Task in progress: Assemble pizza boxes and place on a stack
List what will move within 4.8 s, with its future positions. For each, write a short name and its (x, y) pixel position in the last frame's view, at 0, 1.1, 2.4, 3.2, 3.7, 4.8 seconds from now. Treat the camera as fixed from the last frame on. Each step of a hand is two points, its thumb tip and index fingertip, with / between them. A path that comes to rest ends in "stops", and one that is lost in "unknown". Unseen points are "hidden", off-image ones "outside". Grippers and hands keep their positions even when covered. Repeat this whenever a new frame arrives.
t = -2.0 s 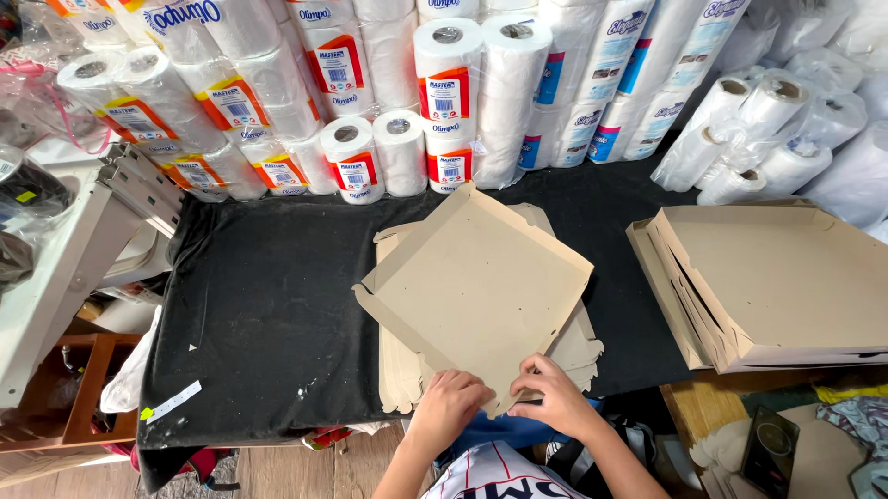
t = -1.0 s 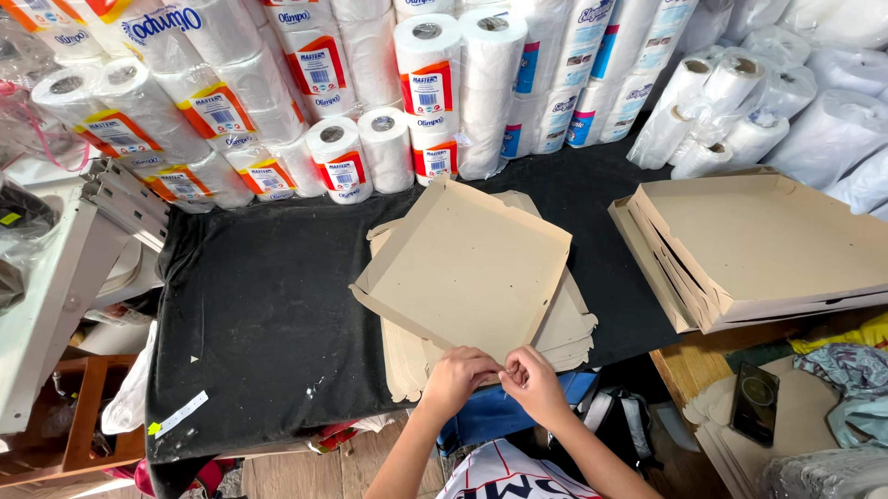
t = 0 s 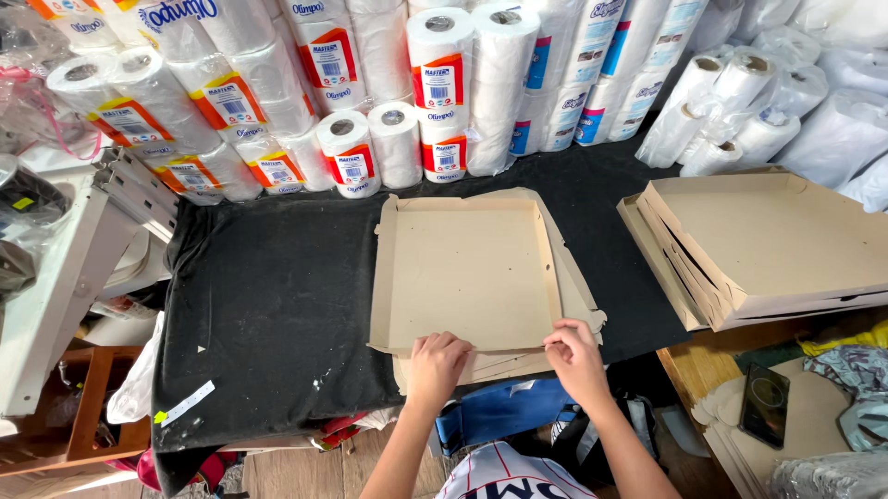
brown cardboard pizza box: (465, 277) (494, 285) (481, 280) (471, 277) (469, 280) (493, 287)
left hand: (463, 352)/(468, 351) (493, 385)/(496, 385) (505, 370)/(511, 371) (511, 362)/(516, 364) (509, 363)/(518, 362) (476, 378)/(472, 383)
right hand: (550, 348)/(543, 349) (513, 389)/(511, 384) (524, 374)/(531, 377) (524, 364)/(521, 362) (534, 364)/(531, 358) (513, 390)/(501, 369)

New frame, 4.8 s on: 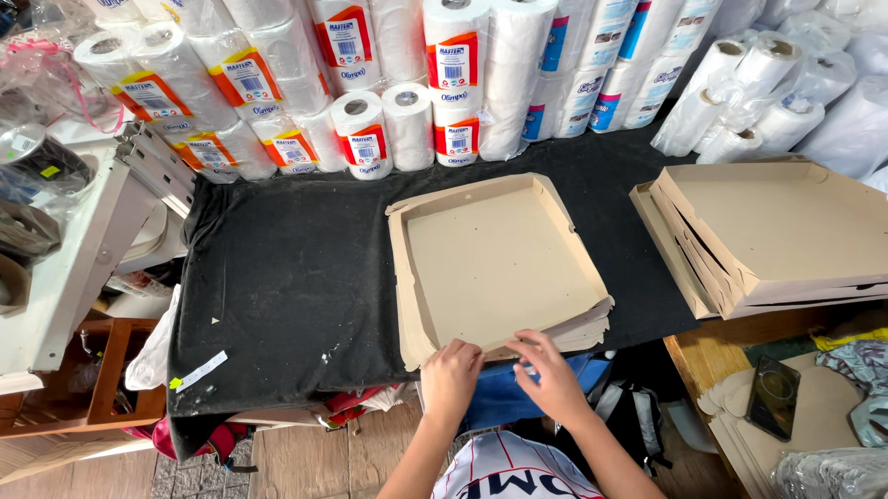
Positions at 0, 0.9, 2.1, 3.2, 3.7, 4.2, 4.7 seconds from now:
brown cardboard pizza box: (499, 266) (492, 252) (491, 236) (514, 252) (628, 189) (805, 231) (807, 217)
left hand: (480, 355)/(476, 360) (512, 333)/(512, 335) (522, 319)/(530, 322) (574, 319)/(580, 328) (629, 295)/(629, 289) (708, 331)/(730, 285) (707, 323)/(728, 276)
right hand: (516, 368)/(505, 347) (546, 347)/(533, 335) (536, 318)/(537, 319) (586, 302)/(579, 281) (680, 297)/(690, 267) (792, 310)/(806, 305) (760, 303)/(768, 296)

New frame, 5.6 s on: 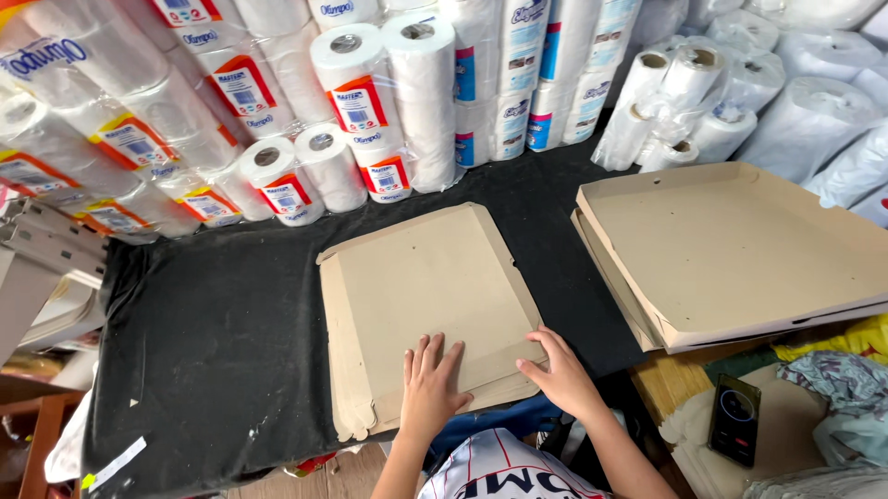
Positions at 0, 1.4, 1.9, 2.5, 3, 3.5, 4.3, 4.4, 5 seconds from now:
brown cardboard pizza box: (430, 305) (393, 322) (344, 349) (412, 340) (430, 332) (437, 332) (441, 330) (444, 328) (439, 344)
left hand: (467, 399)/(459, 345) (385, 399)/(356, 359) (429, 443)/(382, 381) (475, 461)/(471, 447) (489, 423)/(487, 409) (493, 405)/(492, 404) (435, 398)/(435, 383) (415, 395)/(416, 384) (469, 423)/(470, 407)
right hand: (521, 360)/(525, 340) (542, 320)/(549, 291) (491, 376)/(482, 302) (425, 413)/(425, 414) (527, 423)/(514, 406) (503, 412)/(502, 413) (535, 399)/(536, 394) (550, 389)/(553, 385) (463, 448)/(467, 397)

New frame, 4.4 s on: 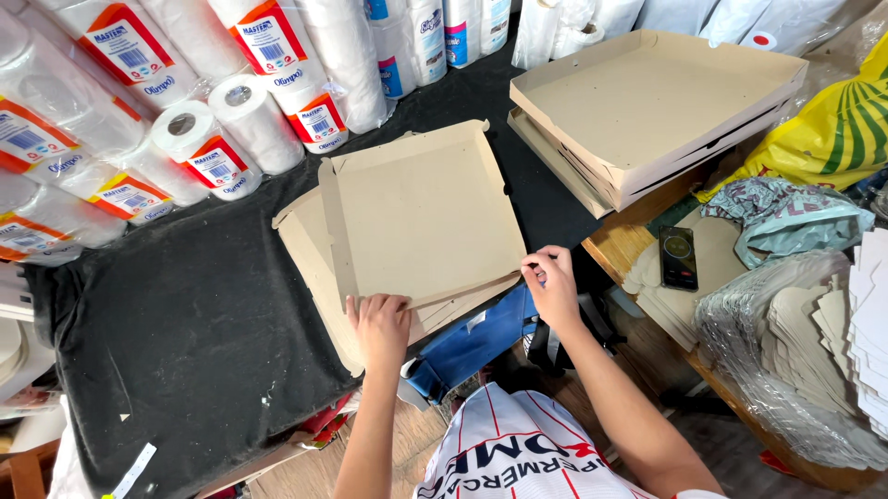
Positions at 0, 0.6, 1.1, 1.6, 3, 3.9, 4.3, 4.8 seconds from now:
left hand: (406, 314)/(404, 304) (462, 316)/(459, 303) (456, 316)/(458, 315) (461, 306)/(462, 308) (459, 305)/(461, 297) (383, 307)/(387, 301) (396, 316)/(392, 307) (379, 321)/(386, 311)
right hand: (524, 267)/(526, 264) (464, 339)/(455, 294) (487, 314)/(490, 310) (494, 315)/(498, 314) (487, 287)/(486, 279) (507, 267)/(513, 255) (506, 263)/(510, 246) (490, 275)/(485, 250)

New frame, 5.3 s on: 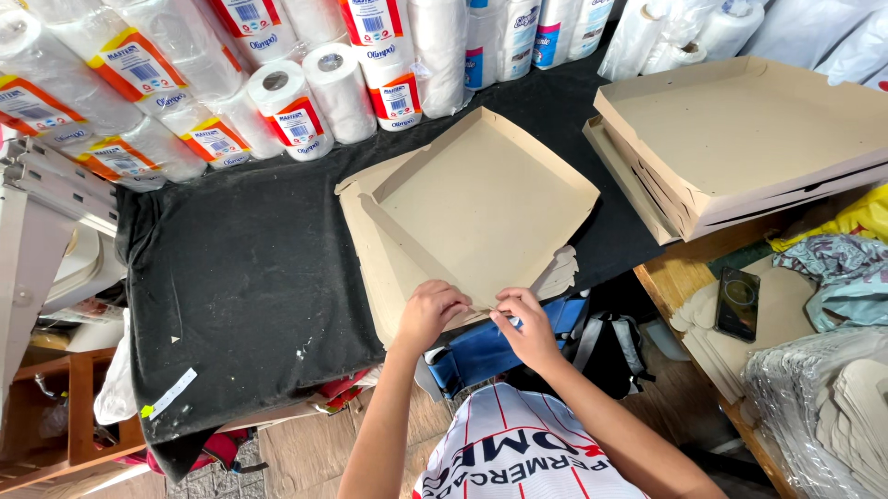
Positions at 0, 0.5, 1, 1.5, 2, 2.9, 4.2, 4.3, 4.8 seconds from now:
brown cardboard pizza box: (481, 208) (486, 202) (479, 203) (458, 209) (455, 211) (454, 224) (451, 212) stops
left hand: (470, 307)/(467, 308) (492, 303)/(485, 299) (479, 289)/(476, 286) (487, 292)/(484, 291) (443, 289)/(439, 285) (460, 323)/(462, 314) (474, 301)/(474, 301) (474, 302)/(473, 301) (444, 292)/(431, 284)
right hand: (493, 312)/(498, 316) (502, 307)/(510, 312) (512, 296)/(520, 291) (519, 291)/(520, 283) (535, 276)/(534, 270) (509, 283)/(514, 283) (473, 307)/(481, 297) (474, 306)/(481, 298) (506, 281)/(521, 283)

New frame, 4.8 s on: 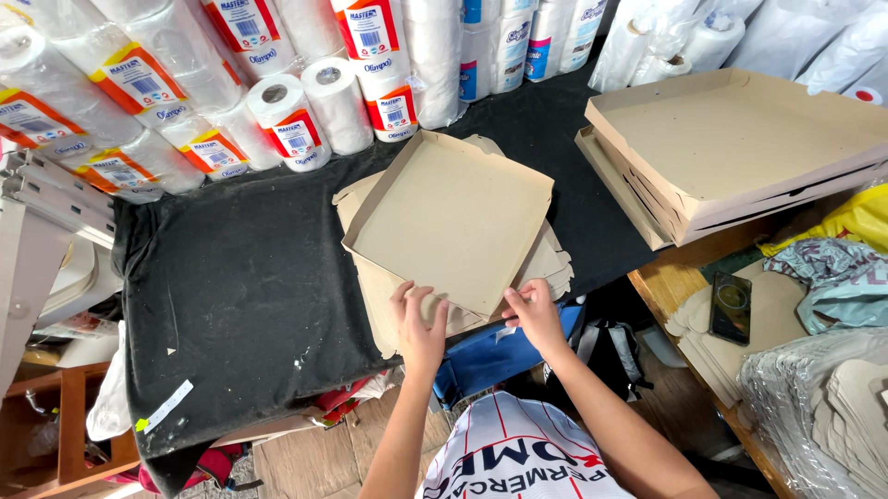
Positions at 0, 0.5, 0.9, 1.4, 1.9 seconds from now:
brown cardboard pizza box: (450, 222) (466, 219) (559, 146) (768, 99) (776, 114)
left hand: (445, 301)/(432, 292) (500, 333)/(462, 296) (553, 315)/(505, 263) (679, 242)/(644, 189) (696, 212)/(666, 158)
right hand: (506, 289)/(521, 291) (511, 300)/(516, 286) (561, 288)/(579, 269) (703, 227)/(726, 224) (725, 238)/(743, 229)

